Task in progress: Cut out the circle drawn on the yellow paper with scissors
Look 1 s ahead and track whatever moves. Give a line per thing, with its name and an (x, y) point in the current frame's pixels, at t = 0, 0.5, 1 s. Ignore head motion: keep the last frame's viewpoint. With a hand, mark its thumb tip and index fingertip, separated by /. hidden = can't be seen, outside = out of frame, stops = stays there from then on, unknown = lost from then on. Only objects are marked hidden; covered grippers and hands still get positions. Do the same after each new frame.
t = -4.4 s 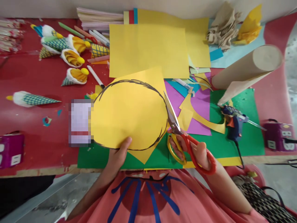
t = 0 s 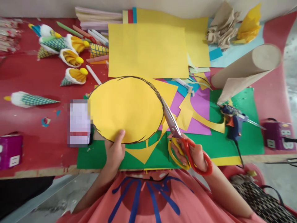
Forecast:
left hand: (125, 132)/(123, 130) (122, 132)/(115, 126) (119, 132)/(111, 123)

